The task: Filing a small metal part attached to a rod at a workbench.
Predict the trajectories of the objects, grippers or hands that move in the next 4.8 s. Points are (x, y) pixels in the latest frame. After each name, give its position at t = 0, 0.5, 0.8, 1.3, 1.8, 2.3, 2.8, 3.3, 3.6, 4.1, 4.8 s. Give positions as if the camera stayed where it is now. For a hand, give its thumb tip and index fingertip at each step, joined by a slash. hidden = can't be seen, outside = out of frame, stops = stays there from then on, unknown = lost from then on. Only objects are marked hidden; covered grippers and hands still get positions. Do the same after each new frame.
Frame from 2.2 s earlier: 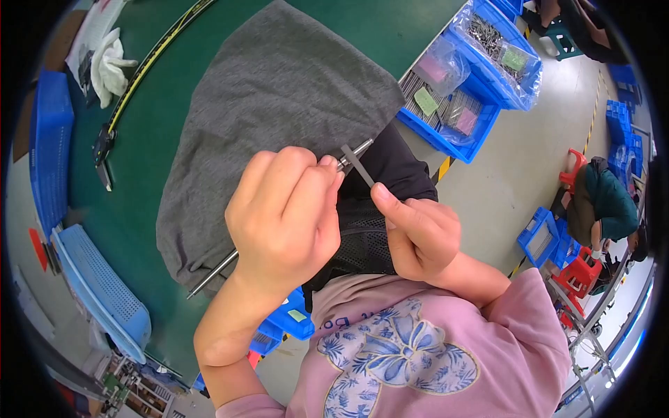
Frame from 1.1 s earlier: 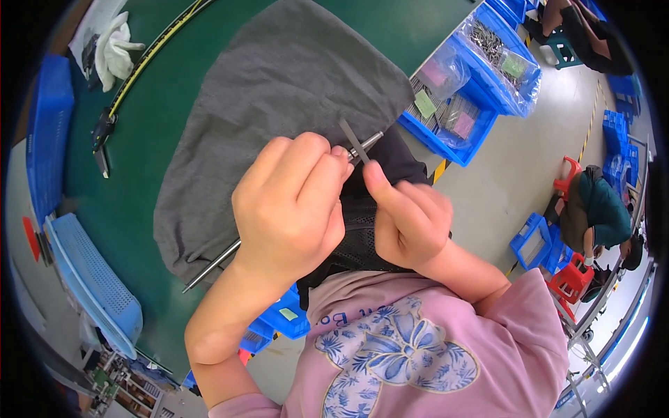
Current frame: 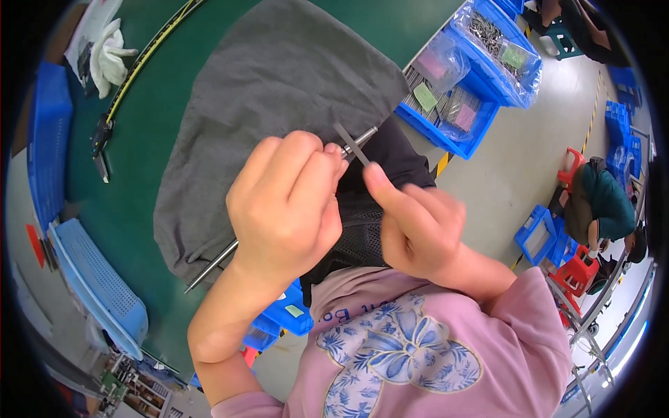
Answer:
steel rod with end fitting: (347, 150) (345, 155) (344, 151) (338, 150) (338, 151) (340, 153) (340, 152) (339, 151) (337, 151) (335, 157) (337, 162)
thin flat metal file: (351, 144) (359, 157) (357, 156) (350, 154) (360, 154) (348, 151) (326, 124) (329, 128) (400, 144) (365, 91) (372, 92)
right hand: (390, 204)/(364, 164) (399, 204)/(368, 163) (402, 213)/(375, 172) (394, 204)/(371, 170) (396, 198)/(380, 171) (390, 197)/(368, 169) (376, 189)/(350, 150) (376, 185)/(352, 147) (418, 192)/(415, 159) (351, 135)/(366, 155) (359, 135)/(365, 149)

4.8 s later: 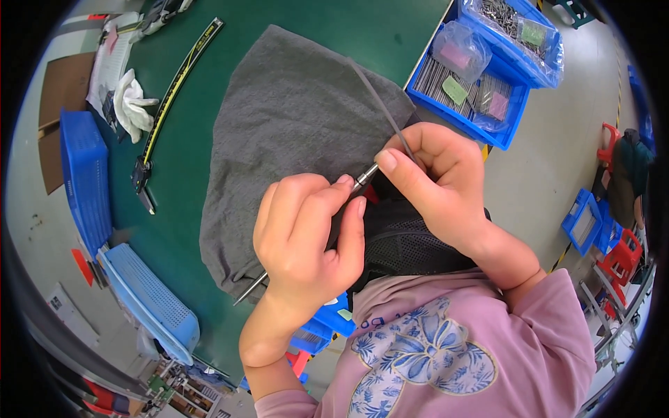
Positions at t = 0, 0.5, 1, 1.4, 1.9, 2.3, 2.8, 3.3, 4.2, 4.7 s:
steel rod with end fitting: (360, 182) (361, 174) (364, 170) (369, 173) (370, 167) (372, 171) stops
thin flat metal file: (384, 109) (378, 150) (367, 155) (376, 162) (360, 142) (386, 166) (384, 163) (363, 146) (400, 172) (370, 156)
left hand: (349, 194)/(347, 189) (345, 192)/(345, 175) (347, 185)/(347, 171) (355, 184)/(354, 170) (356, 184)/(358, 177) (354, 188)/(356, 177) (352, 188)/(354, 177) (354, 188)/(356, 177) (354, 181)/(354, 179) (353, 182)/(354, 182)
right hand: (376, 153)/(386, 165) (407, 187)/(403, 193) (414, 201)/(380, 177) (426, 200)/(389, 180) (418, 200)/(379, 171) (425, 209)/(392, 180) (425, 207)/(395, 185) (416, 200)/(379, 173) (435, 211)/(411, 191) (418, 202)/(381, 178)

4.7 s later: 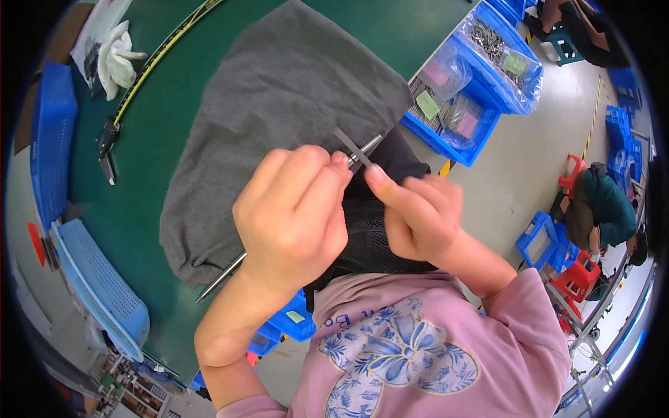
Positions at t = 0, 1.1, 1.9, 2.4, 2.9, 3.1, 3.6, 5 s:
thin flat metal file: (353, 147) (340, 129) (342, 134) (339, 140) (352, 155) (363, 165) (350, 146) (347, 138)
right hand: (392, 199)/(364, 169) (387, 192)/(357, 156) (371, 183)/(349, 157) (366, 184)/(346, 159) (368, 185)/(351, 164) (373, 191)/(356, 173) (402, 198)/(369, 167) (387, 190)/(362, 162)

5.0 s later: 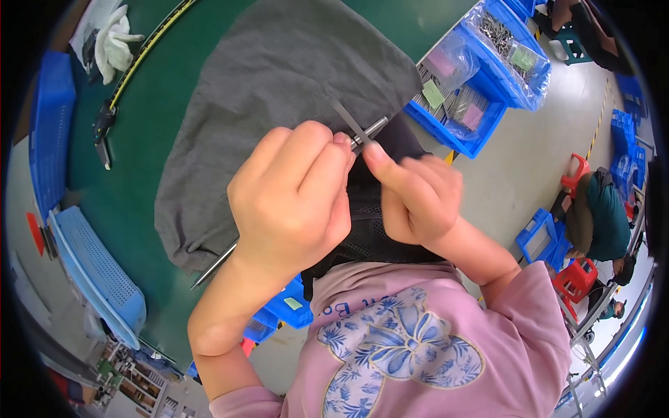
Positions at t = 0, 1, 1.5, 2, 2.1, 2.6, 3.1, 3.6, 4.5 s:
steel rod with end fitting: (356, 141) (350, 144) (350, 146) (348, 141) (348, 143) (350, 144) (359, 151) (339, 138) (360, 145)
thin flat metal file: (350, 121) (351, 138) (354, 142) (363, 157) (393, 174) (407, 132) (428, 68) (336, 90) (492, 82)
grey cloth: (275, 101) (275, 101) (275, 101) (275, 101) (275, 101) (275, 101) (277, 102) (259, 105) (272, 107)
left hand: (336, 153)/(338, 155) (332, 147)/(331, 150) (332, 147)/(334, 152) (329, 148)/(330, 155) (329, 149)/(328, 156) (329, 154)/(332, 153) (334, 161)/(338, 159) (328, 140)/(328, 132) (337, 165)/(334, 158)
right hand: (391, 177)/(366, 146) (377, 171)/(355, 147) (370, 171)/(352, 150) (384, 187)/(370, 166) (398, 194)/(390, 175) (409, 175)/(412, 144) (404, 115)/(420, 81) (352, 130)/(359, 122) (433, 109)/(438, 85)

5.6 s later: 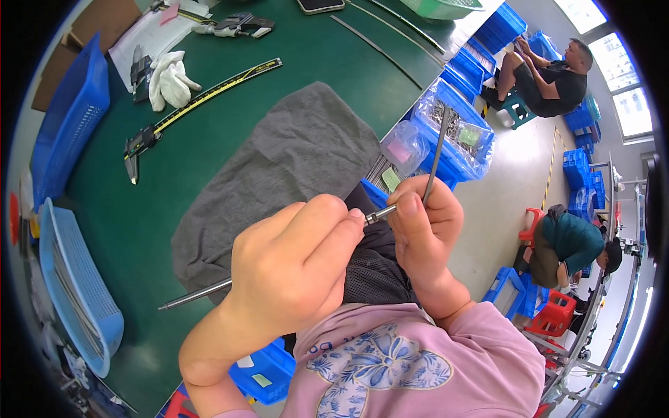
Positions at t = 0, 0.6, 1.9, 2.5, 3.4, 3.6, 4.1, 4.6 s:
steel rod with end fitting: (371, 218) (369, 223) (270, 247) (327, 193) (332, 192) stops
thin flat metal file: (437, 157) (438, 161) (310, 201) (343, 149) (347, 214) (346, 217) (339, 201) (337, 193)
left hand: (343, 234)/(352, 219) (342, 237)/(352, 226) (39, 212)/(48, 209) (165, 302)/(172, 268) (319, 200)/(322, 192) (320, 201)/(323, 193) (323, 200)/(319, 201) (323, 197)/(319, 200)
right hand: (400, 200)/(391, 199) (400, 205)/(391, 207) (298, 252)/(289, 246) (342, 180)/(336, 204) (359, 236)/(357, 252) (358, 239)/(356, 257) (349, 227)/(349, 248) (344, 223)/(344, 240)

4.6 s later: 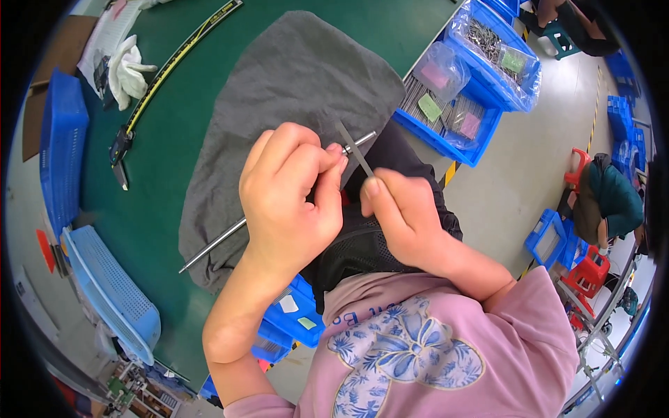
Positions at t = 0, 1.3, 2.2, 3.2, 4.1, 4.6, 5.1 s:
thin flat metal file: (354, 148) (378, 141) (340, 121) (360, 141) (350, 137) (350, 138) (347, 127)
right hand: (366, 188)/(369, 206) (391, 180)/(382, 151) (384, 188)/(360, 150) (399, 194)/(370, 157) (395, 184)/(366, 154) (390, 189)/(359, 156) (382, 185)/(358, 149)

